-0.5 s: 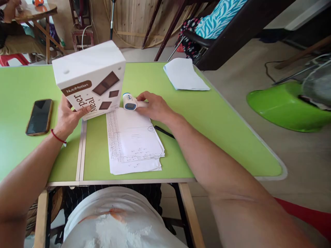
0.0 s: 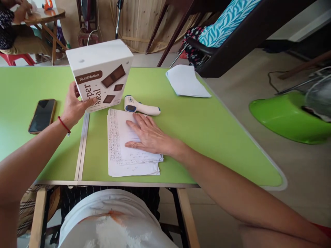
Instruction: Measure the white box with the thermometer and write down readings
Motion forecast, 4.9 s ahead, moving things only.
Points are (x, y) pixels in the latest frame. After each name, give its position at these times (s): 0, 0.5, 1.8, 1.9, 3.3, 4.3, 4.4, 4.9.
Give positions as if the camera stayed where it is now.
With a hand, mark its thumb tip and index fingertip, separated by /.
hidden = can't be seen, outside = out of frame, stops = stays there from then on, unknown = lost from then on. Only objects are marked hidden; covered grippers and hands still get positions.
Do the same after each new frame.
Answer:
white NutriMotion Super Meal box: (102, 86) (109, 87) (109, 82) (110, 83) (115, 112) (118, 110) (118, 111) (100, 96)
white and blue infrared thermometer: (140, 107) (140, 107) (140, 107) (140, 107) (132, 132) (129, 141) (129, 141) (153, 130)
stack of papers with handwritten notes: (133, 143) (133, 150) (128, 171) (125, 176) stops
right hand: (124, 145)/(126, 123) (133, 124)/(128, 116) (118, 176)/(111, 144) (123, 148)/(118, 127) (115, 145)/(118, 141) (110, 157)/(114, 154) (108, 158)/(114, 154) (144, 147)/(145, 132)

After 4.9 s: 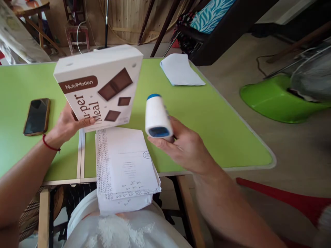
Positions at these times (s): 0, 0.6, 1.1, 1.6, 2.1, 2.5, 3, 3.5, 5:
white NutriMotion Super Meal box: (101, 90) (108, 88) (113, 86) stops
white and blue infrared thermometer: (158, 121) (138, 123) stops
black pen: hidden hidden hidden (175, 133) (149, 117) (141, 126) (145, 129) (139, 130) (138, 130)
stack of papers with handwritten notes: (126, 169) (126, 169) (126, 166) (132, 166) (134, 168) (133, 169) (134, 174) stops
left hand: (100, 122)/(95, 104) (102, 113)/(92, 96) (116, 185)/(126, 150) (124, 183)/(129, 152) (126, 185)/(130, 152) (132, 177)/(126, 147) (127, 171)/(117, 140) stops
right hand: (147, 139)/(147, 125) (141, 130)/(140, 118) (144, 127)/(141, 114) (178, 137)/(177, 138) (133, 118)/(127, 116) (118, 127)/(116, 126) (118, 129)/(120, 130) (116, 130)/(118, 133) (115, 130)/(118, 133)

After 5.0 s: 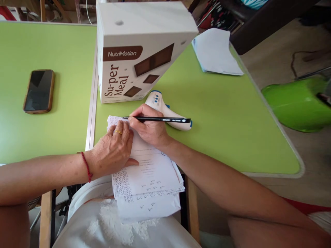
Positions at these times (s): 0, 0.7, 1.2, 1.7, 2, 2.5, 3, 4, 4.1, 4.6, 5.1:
white NutriMotion Super Meal box: (141, 55) (141, 55) (141, 55) (141, 55) (141, 55) (141, 55) (141, 55) (139, 52) (139, 51) (123, 144) (119, 147)
white and blue infrared thermometer: (164, 110) (164, 110) (164, 110) (164, 110) (164, 110) (164, 110) (164, 110) (156, 106) (158, 104) hidden hidden
black pen: (157, 119) (158, 118) (158, 119) (160, 118) (160, 118) (161, 118) (159, 117) (149, 145) stops
stack of papers with handwritten notes: (145, 169) (144, 169) (145, 169) (144, 168) (144, 168) (144, 168) (145, 168) (141, 162) stops
right hand: (129, 117)/(133, 120) (130, 118)/(134, 120) (131, 118)/(134, 120) (133, 117)/(136, 120) (133, 117)/(136, 120) (134, 116)/(137, 120) (132, 116)/(136, 120) (158, 118)/(159, 111) (162, 115)/(162, 110) unknown

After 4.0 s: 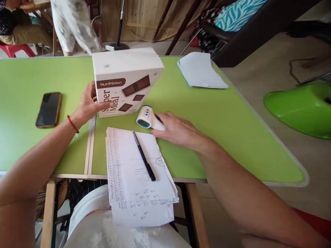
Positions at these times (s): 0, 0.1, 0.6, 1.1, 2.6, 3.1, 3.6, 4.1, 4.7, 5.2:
white NutriMotion Super Meal box: (126, 82) (126, 82) (113, 152) (110, 154) (97, 138) (123, 91) (122, 88) (125, 87) stops
black pen: (144, 156) (144, 156) (144, 156) (144, 156) (144, 156) (144, 156) (144, 156) (145, 143) (155, 119) (150, 127)
right hand: (152, 130)/(153, 124) (155, 128)/(155, 123) outside/(149, 210) (115, 230)/(118, 205) (165, 247)/(147, 197) (151, 129)/(153, 116) (142, 136)/(144, 132) (149, 138)/(135, 122) (125, 125)/(125, 122) (125, 126)/(126, 129)

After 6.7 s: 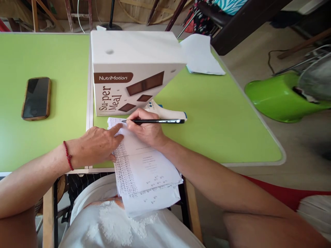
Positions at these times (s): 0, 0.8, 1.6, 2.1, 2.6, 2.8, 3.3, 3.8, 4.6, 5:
white NutriMotion Super Meal box: (133, 74) (133, 74) (133, 74) (133, 74) (133, 74) (133, 74) (133, 74) (131, 74) (157, 113) (154, 114)
white and blue infrared thermometer: (163, 112) (163, 112) (163, 112) (163, 112) (163, 112) (163, 112) (163, 112) (155, 109) (207, 199) (185, 186)
black pen: (154, 121) (154, 121) (155, 120) (157, 120) (160, 122) (165, 142) (144, 141) (176, 140) stops
stack of papers with handwritten notes: (145, 166) (146, 166) (145, 166) (146, 166) (145, 166) (146, 166) (152, 180) stops
left hand: (112, 157)/(114, 140) (112, 157)/(115, 141) (111, 158)/(115, 141) (111, 158)/(116, 140) (112, 157)/(117, 139) (112, 157)/(119, 140) (105, 120)/(84, 121) (115, 106)/(107, 84) (138, 136)/(131, 113) (136, 136)/(131, 116)
right hand: (126, 120)/(130, 124) (128, 121)/(131, 124) (130, 120)/(133, 123) (131, 120)/(133, 123) (133, 119)/(136, 123) (147, 120)/(142, 122) (163, 137)/(154, 137) (157, 118)/(153, 111) (151, 184)/(150, 179) (143, 178)/(143, 174)

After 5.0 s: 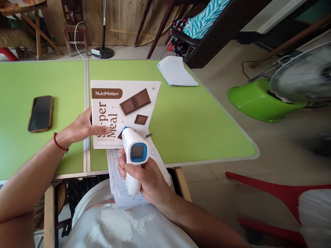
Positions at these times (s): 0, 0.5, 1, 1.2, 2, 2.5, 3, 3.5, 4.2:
white NutriMotion Super Meal box: (123, 114) (122, 114) (122, 114) (122, 114) (114, 92) stops
white and blue infrared thermometer: (134, 155) (133, 155) (132, 156) (132, 156) (142, 117) stops
black pen: (148, 136) (148, 136) (148, 136) (148, 136) (148, 136) (148, 136) (162, 123) (146, 125) (142, 127)
stack of papers with handwritten notes: (129, 174) (129, 174) (129, 174) (129, 174) (129, 174) (129, 174) (129, 174) (133, 161) (133, 161)
left hand: (115, 132)/(114, 118) (115, 135)/(112, 123) (114, 136)/(114, 123) (114, 136)/(113, 123) (104, 114)/(97, 93) (96, 132)/(84, 128) (107, 144)/(114, 133) (107, 145)/(115, 135) (111, 145)/(113, 134)
right hand: (122, 167)/(125, 166) (121, 166)/(123, 166) (119, 166)/(123, 169) (120, 166)/(119, 162) (142, 124)/(142, 113) (146, 125)/(143, 120) (155, 126)/(157, 127) (124, 126)/(128, 127) (124, 128)/(127, 131)

